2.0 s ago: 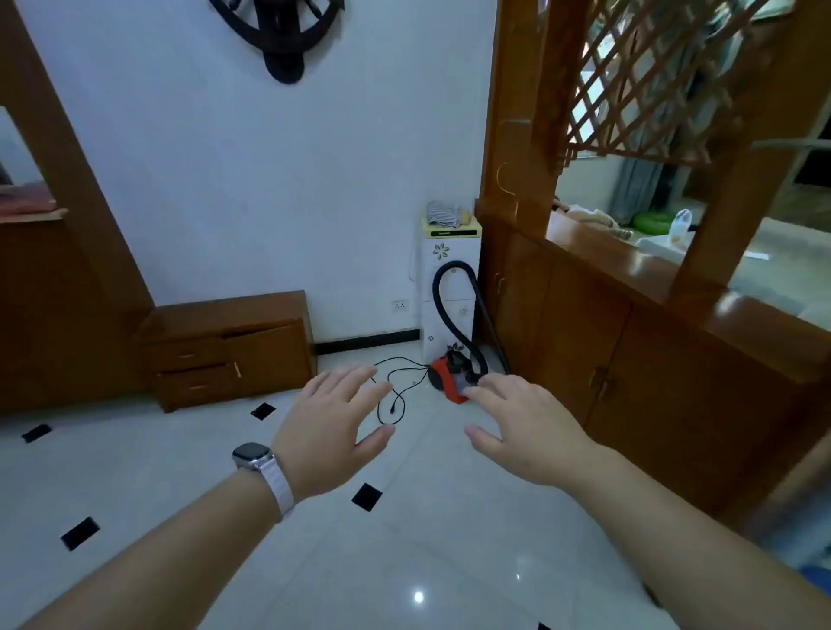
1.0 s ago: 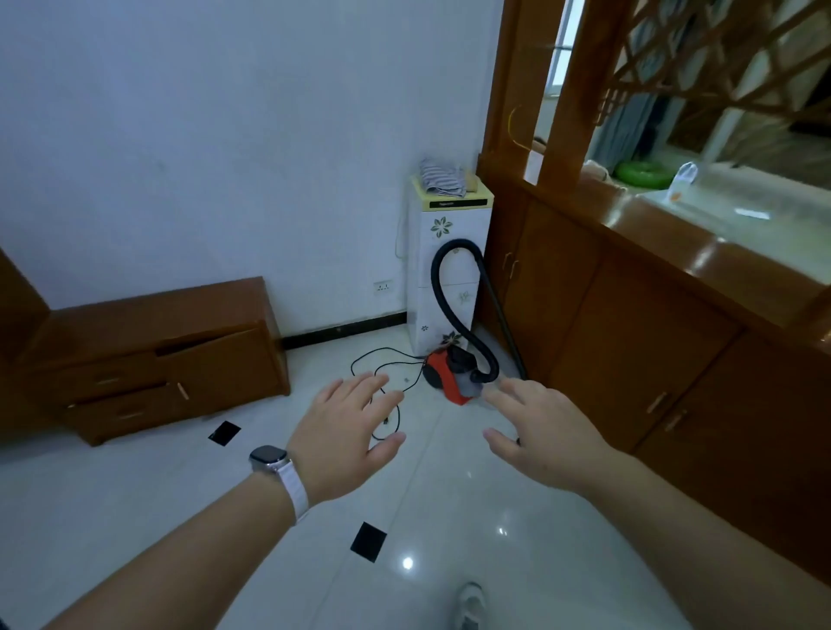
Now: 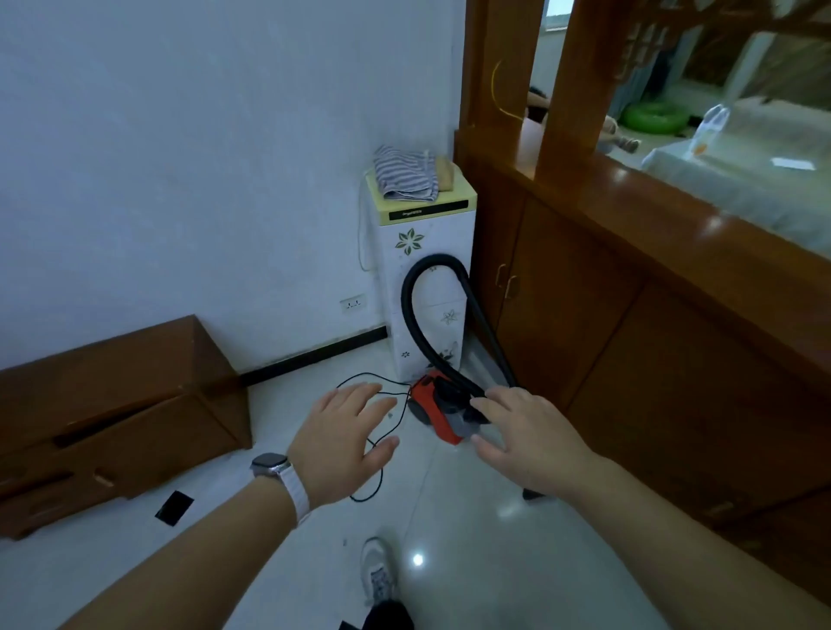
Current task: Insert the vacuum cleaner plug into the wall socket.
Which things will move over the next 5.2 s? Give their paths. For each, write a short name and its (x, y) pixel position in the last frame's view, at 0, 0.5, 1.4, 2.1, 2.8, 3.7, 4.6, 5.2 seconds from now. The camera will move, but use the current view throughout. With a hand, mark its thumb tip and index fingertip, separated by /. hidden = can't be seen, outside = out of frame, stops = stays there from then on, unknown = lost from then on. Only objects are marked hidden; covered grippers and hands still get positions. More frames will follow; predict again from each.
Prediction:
black power plug with cord: (366, 470) (366, 470) (366, 470) (366, 470) (366, 472) (353, 357) (354, 331) (347, 323)
left hand: (395, 439)/(390, 405) (337, 329)/(339, 315) (308, 273)/(307, 264) (332, 357)/(338, 348) (358, 406)/(365, 397) (358, 355)/(358, 358) (358, 331)/(358, 328) (349, 326)/(349, 319)
right hand: (472, 432)/(470, 397) (389, 322)/(398, 313) (349, 275)/(354, 275) (364, 373)/(369, 372) (392, 432)/(392, 431) (370, 356)/(376, 363) (366, 336)/(368, 342) (357, 325)/(357, 330)

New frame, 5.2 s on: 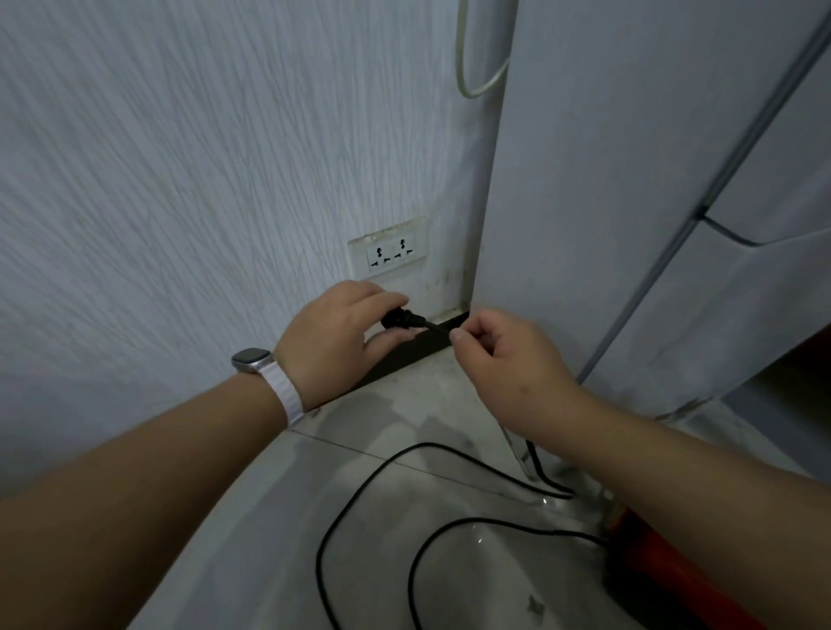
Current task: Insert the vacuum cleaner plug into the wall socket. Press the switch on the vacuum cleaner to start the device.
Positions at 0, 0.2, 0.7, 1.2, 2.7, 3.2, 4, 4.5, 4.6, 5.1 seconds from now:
black power plug with cord: (400, 318) (405, 340) (407, 289) (400, 271) (384, 263) stops
left hand: (410, 330)/(401, 301) (413, 348)/(412, 326) (362, 252)/(372, 203) (310, 198)/(330, 144) (312, 190)/(332, 141) (311, 191)/(330, 142) (350, 269)/(365, 224) (459, 446)/(457, 402) (488, 473)/(489, 429) (649, 575)/(656, 530)
right hand: (451, 326)/(454, 351) (419, 336)/(436, 355) (416, 294)/(422, 308) (404, 279)/(410, 294) (381, 264)/(393, 282) (376, 263)/(387, 277) (403, 324)/(411, 298) (470, 436)/(473, 404) (503, 466)/(506, 438) (726, 606)/(740, 589)

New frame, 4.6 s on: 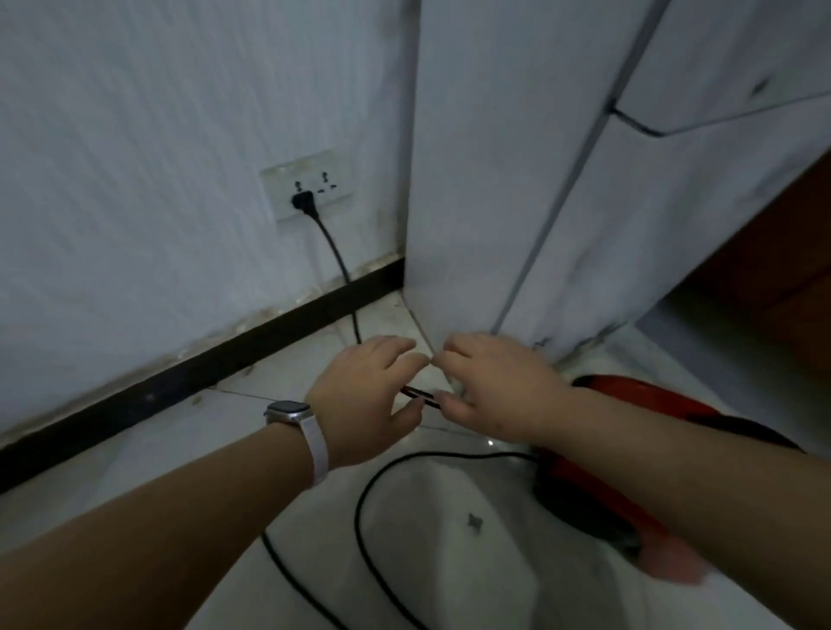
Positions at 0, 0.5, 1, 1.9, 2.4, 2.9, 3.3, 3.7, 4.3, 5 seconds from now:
red vacuum cleaner body: (636, 481) (636, 481) (706, 513) (761, 521) (711, 490) (686, 483) (677, 494) stops
left hand: (422, 403)/(423, 363) (569, 476)/(576, 438) (604, 507)/(615, 458) (681, 524)/(639, 435) (674, 515)/(635, 424) (678, 508)/(643, 423) (759, 548)/(739, 488) unknown
right hand: (436, 394)/(441, 370) (630, 490)/(642, 476) (743, 494)/(752, 445) (730, 462)/(745, 447) (715, 444)/(734, 431) (716, 446)/(738, 440) (828, 525)/(814, 467) outside unknown

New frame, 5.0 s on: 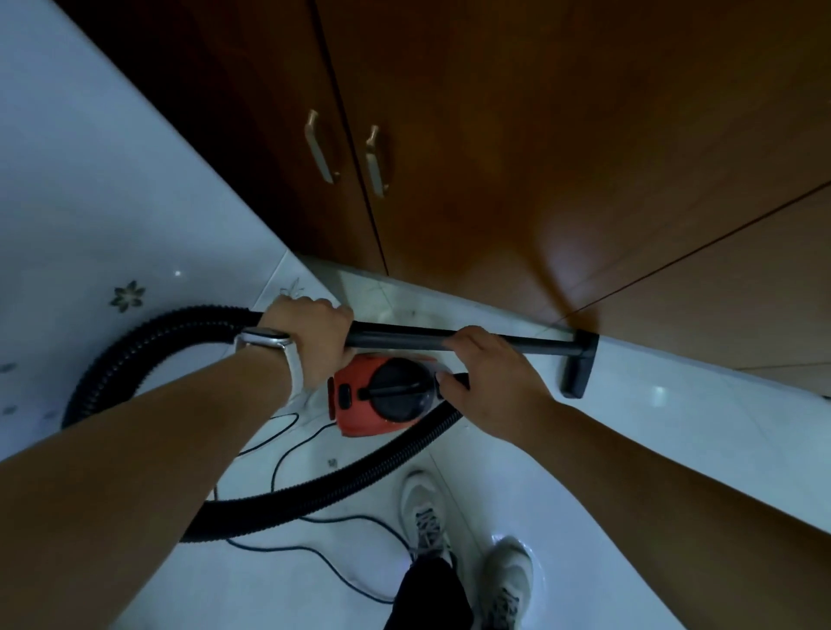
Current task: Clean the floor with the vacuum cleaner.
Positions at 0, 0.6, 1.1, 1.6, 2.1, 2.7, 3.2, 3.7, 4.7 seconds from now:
black vacuum wand with hose and floor nozzle: (415, 338) (460, 413) (568, 511) outside outside outside outside outside outside
left hand: (359, 339)/(342, 319) (367, 491)/(326, 482) outside unknown
right hand: (441, 373)/(447, 341) (478, 493)/(482, 432) outside/(677, 582) outside outside unknown

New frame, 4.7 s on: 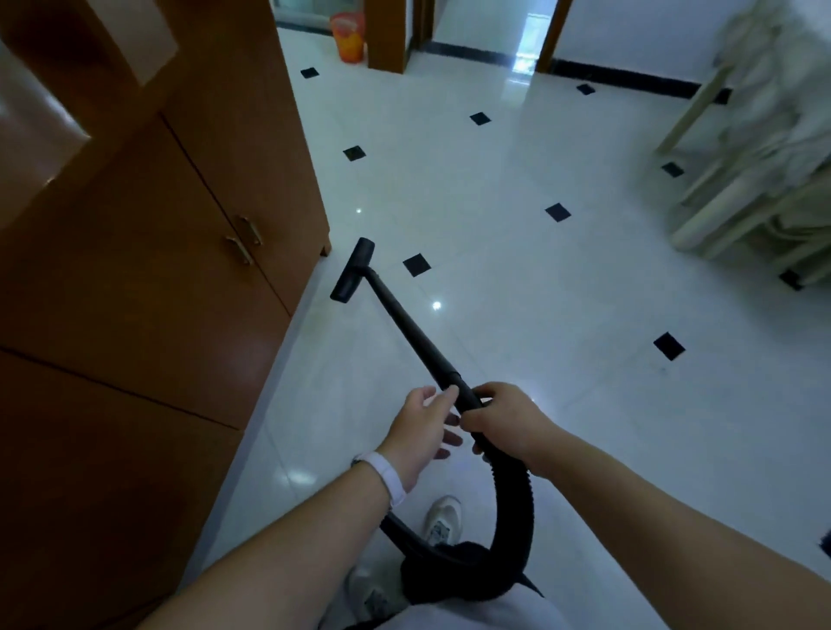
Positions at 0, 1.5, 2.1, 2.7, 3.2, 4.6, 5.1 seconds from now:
black vacuum wand with hose and floor nozzle: (435, 360) (509, 304) (442, 240) (466, 261) (528, 277) (495, 285) (465, 345)
left hand: (453, 386)/(447, 391) (513, 322)/(518, 328) (432, 266)/(453, 264) (459, 301)/(483, 294) (514, 317)/(535, 311) (456, 304)/(485, 320) (417, 355)/(445, 379)
right hand: (464, 426)/(463, 412) (510, 326)/(519, 339) (430, 255)/(438, 272) (461, 284)/(457, 296) (527, 298)/(519, 314) (467, 282)/(450, 288) (428, 342)/(405, 347)

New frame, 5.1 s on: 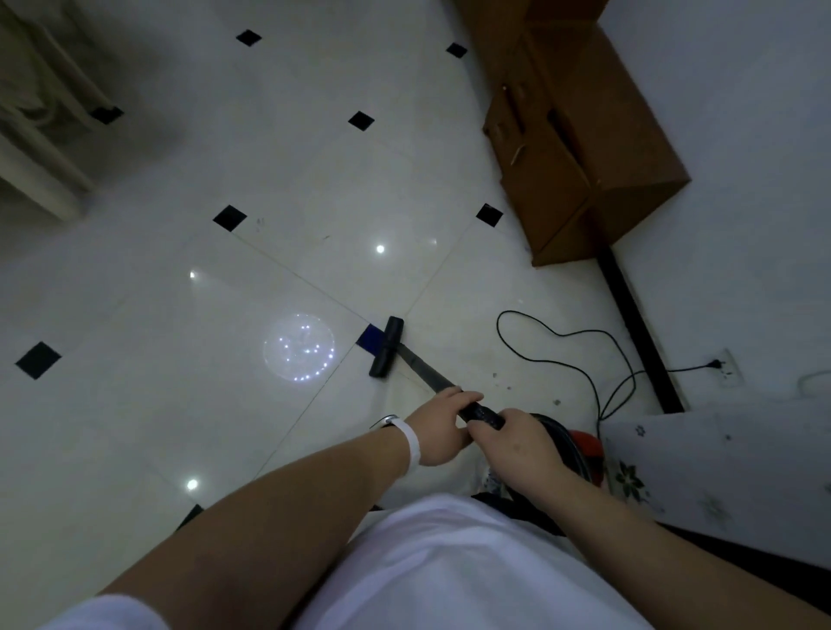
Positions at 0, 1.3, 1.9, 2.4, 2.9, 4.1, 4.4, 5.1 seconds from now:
black vacuum wand with hose and floor nozzle: (441, 383) (569, 347) (454, 314) (413, 314) (482, 339) (592, 417) (603, 448) (608, 409)
left hand: (473, 430)/(476, 391) (596, 383)/(584, 349) (479, 347)/(469, 315) (451, 342)/(440, 312) (537, 364)/(517, 332) (639, 423)/(601, 394) (651, 448)/(612, 419) (652, 421)/(618, 388)
right hand: (472, 421)/(488, 443) (597, 366)/(609, 390) (476, 328)/(488, 348) (444, 324)/(460, 342) (528, 348)/(548, 363) (644, 418)/(657, 421) (656, 446)/(674, 449) (653, 413)/(675, 423)

